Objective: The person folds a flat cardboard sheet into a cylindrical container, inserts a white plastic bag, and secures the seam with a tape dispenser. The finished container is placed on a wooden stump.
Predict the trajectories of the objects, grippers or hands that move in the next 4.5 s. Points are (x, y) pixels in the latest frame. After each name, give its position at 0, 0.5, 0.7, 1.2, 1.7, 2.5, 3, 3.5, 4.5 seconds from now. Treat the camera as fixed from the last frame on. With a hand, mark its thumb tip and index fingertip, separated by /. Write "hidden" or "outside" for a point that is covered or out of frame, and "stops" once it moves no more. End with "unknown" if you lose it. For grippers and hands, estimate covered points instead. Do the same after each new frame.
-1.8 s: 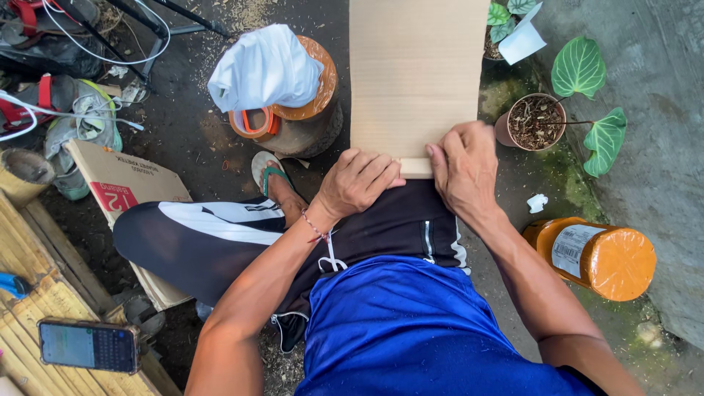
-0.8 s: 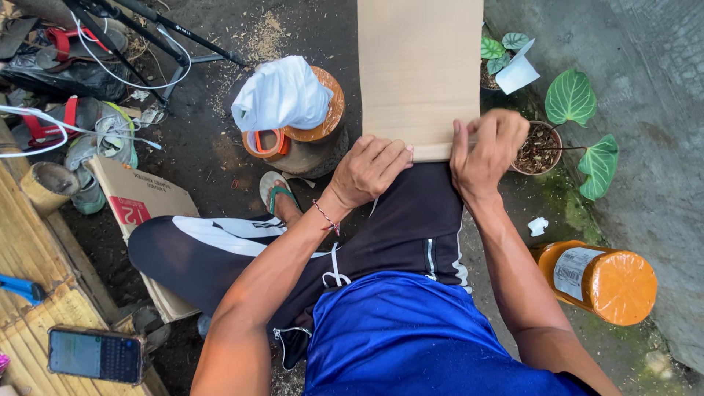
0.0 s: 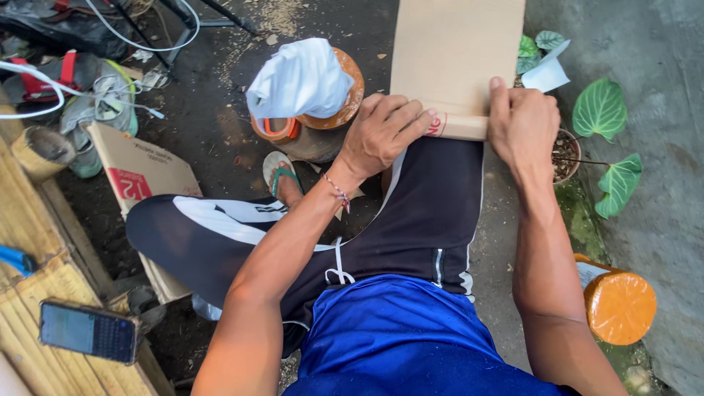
brown cardboard sheet with red print: (456, 68) (470, 92) (474, 80) (485, 73) (463, 87) (438, 98) (452, 130) (455, 136) (456, 157)
left hand: (416, 132)/(429, 112) (435, 183)/(428, 154) (451, 145)/(438, 129) (449, 147)/(450, 113) (438, 178)/(449, 141) (441, 202)/(424, 154) (434, 219)/(422, 175) (435, 212)/(437, 172) (445, 205)/(434, 145)
right hand: (495, 82)/(498, 116) (497, 158)/(509, 158) (509, 112)/(513, 140) (514, 110)/(522, 122) (503, 132)/(504, 148) (462, 166)/(488, 154) (470, 192)/(493, 177) (475, 192)/(494, 175) (495, 101)/(486, 116)

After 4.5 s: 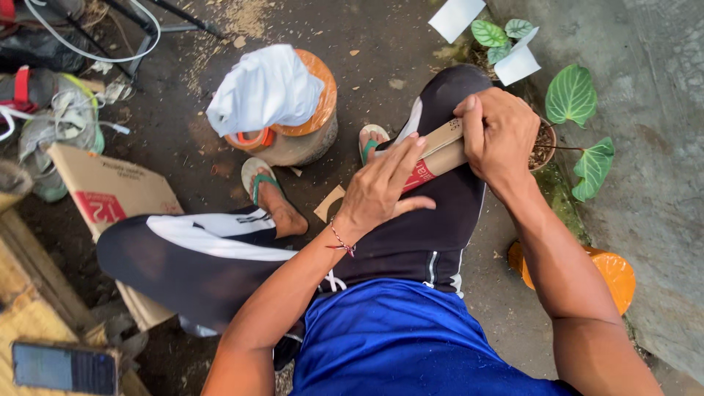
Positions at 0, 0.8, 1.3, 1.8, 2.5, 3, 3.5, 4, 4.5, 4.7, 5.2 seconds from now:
brown cardboard sheet with red print: (435, 156) (417, 128) (428, 117) (429, 110) (418, 173) (354, 210) (281, 253) (317, 198) (388, 95) (236, 48) (258, 100)
left hand: (428, 205)/(412, 146) (372, 139)/(370, 164) (421, 208)/(395, 198) (417, 177)/(416, 171) (444, 250)/(439, 225) (304, 266)/(307, 249) (274, 300)/(266, 268) (308, 306)/(286, 287) (151, 327)/(4, 351) (121, 176)/(40, 172) (255, 222)/(247, 210)
right hand: (469, 97)/(461, 113) (471, 89)/(505, 41) (470, 196)/(453, 169) (460, 180)/(454, 170) (460, 232)/(495, 209) (423, 297)/(446, 263) (414, 315)/(388, 293) (400, 293)/(410, 272) (508, 177)/(512, 139) (398, 75)/(410, 40) (320, 144)/(330, 118)

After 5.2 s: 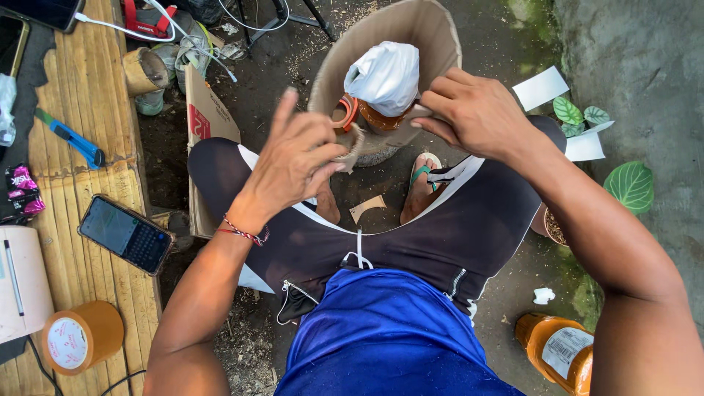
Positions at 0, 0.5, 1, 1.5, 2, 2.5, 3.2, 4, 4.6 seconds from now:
brown cardboard sheet with red print: (387, 72) (407, 54) (403, 55) (405, 59) (398, 59) (415, 59) (408, 66) (414, 57) (412, 73)
left hand: (336, 169)/(339, 154) (392, 154)/(412, 142) (401, 134)/(399, 113) (402, 129)/(413, 111) (409, 130)/(419, 105) (407, 112)/(438, 69) (390, 89)/(410, 53) (397, 106)/(391, 95) (399, 120)/(376, 53)
right hand: (416, 126)/(432, 109) (383, 115)/(402, 95) (418, 131)/(418, 96) (450, 122)/(454, 107) (461, 115)/(448, 103) (466, 85)/(460, 38) (420, 99)/(426, 6) (428, 101)/(437, 30) (417, 104)/(438, 33)

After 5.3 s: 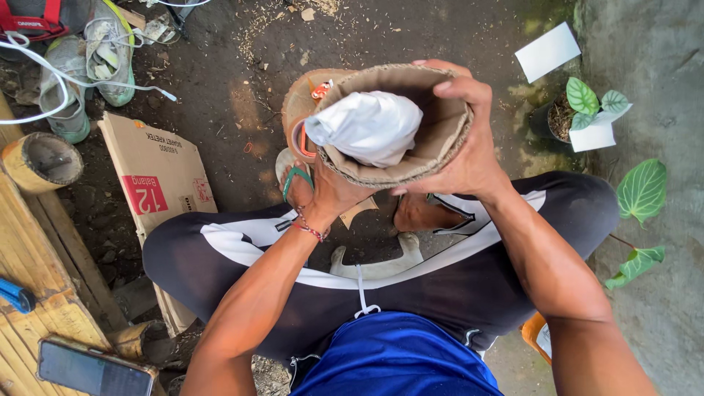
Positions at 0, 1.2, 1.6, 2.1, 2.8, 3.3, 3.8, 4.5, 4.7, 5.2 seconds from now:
brown cardboard sheet with red print: (396, 130) (398, 141) (401, 122) (400, 109) (407, 124) (399, 111) (399, 142) outside (628, 313) (537, 387)
left hand: (399, 170)/(351, 102) (397, 181)/(331, 116) (405, 177)/(327, 117) (396, 169)/(331, 113) (406, 177)/(332, 122) (400, 171)/(329, 121) (380, 180)/(333, 129) (542, 340)/(540, 261) (519, 310)/(531, 266) outside/(511, 294)
right hand: (394, 193)/(442, 85) (377, 220)/(429, 123) (384, 199)/(448, 99) (380, 180)/(457, 103) (392, 198)/(459, 132) (410, 178)/(453, 116) (428, 225)/(486, 198) outside outside outside

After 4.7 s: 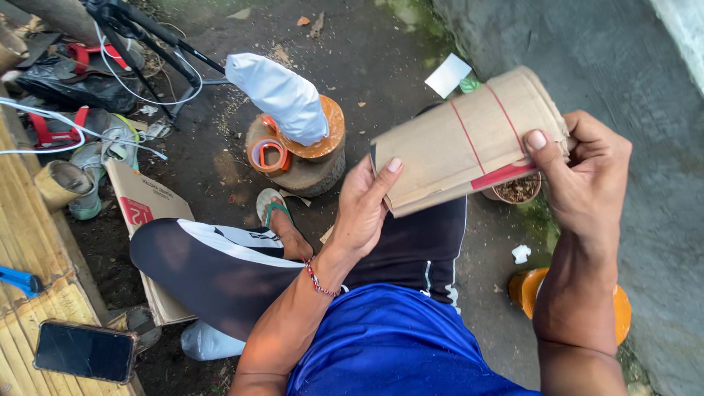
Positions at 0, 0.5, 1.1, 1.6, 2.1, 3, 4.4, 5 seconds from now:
brown cardboard sheet with red print: (468, 141) (446, 236) (415, 199) (400, 251) (408, 265) (370, 226) (246, 87) (295, 99)
left hand: (394, 162)/(406, 145) (400, 284)/(409, 179) (411, 203)/(379, 151) (398, 306)/(378, 294) (395, 303)/(388, 301) (359, 268)/(361, 266) (210, 113)/(191, 88) (298, 135)/(293, 118)
right hand: (531, 130)/(535, 145) (462, 290)/(479, 279) (440, 184)/(446, 182) (400, 318)/(397, 295) (397, 225)/(388, 201) (398, 278)/(377, 256) unknown

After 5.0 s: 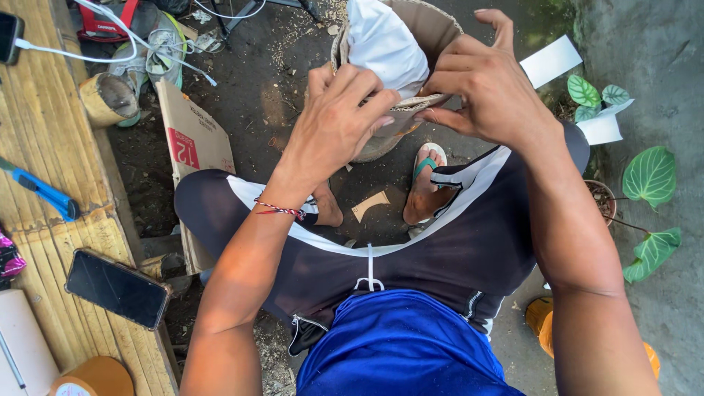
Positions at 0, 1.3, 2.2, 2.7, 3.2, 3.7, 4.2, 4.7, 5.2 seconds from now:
brown cardboard sheet with red print: (398, 75) (409, 64) (408, 63) (415, 56) (419, 76) (425, 73) (409, 55) (425, 49) (562, 80)
left hand: (390, 122)/(393, 102) (415, 106)/(403, 82) (422, 111)/(402, 94) (424, 127)/(395, 77) (414, 134)/(356, 76) (416, 132)/(360, 77) (419, 131)/(343, 87) (417, 131)/(338, 79) (313, 125)/(270, 97)
right hand: (426, 121)/(425, 96) (396, 128)/(487, 49) (397, 122)/(449, 64) (436, 112)/(433, 86) (451, 120)/(435, 93) (460, 113)/(438, 86) (442, 92)/(426, 73) (478, 66)/(477, 46) (539, 176)/(551, 169)

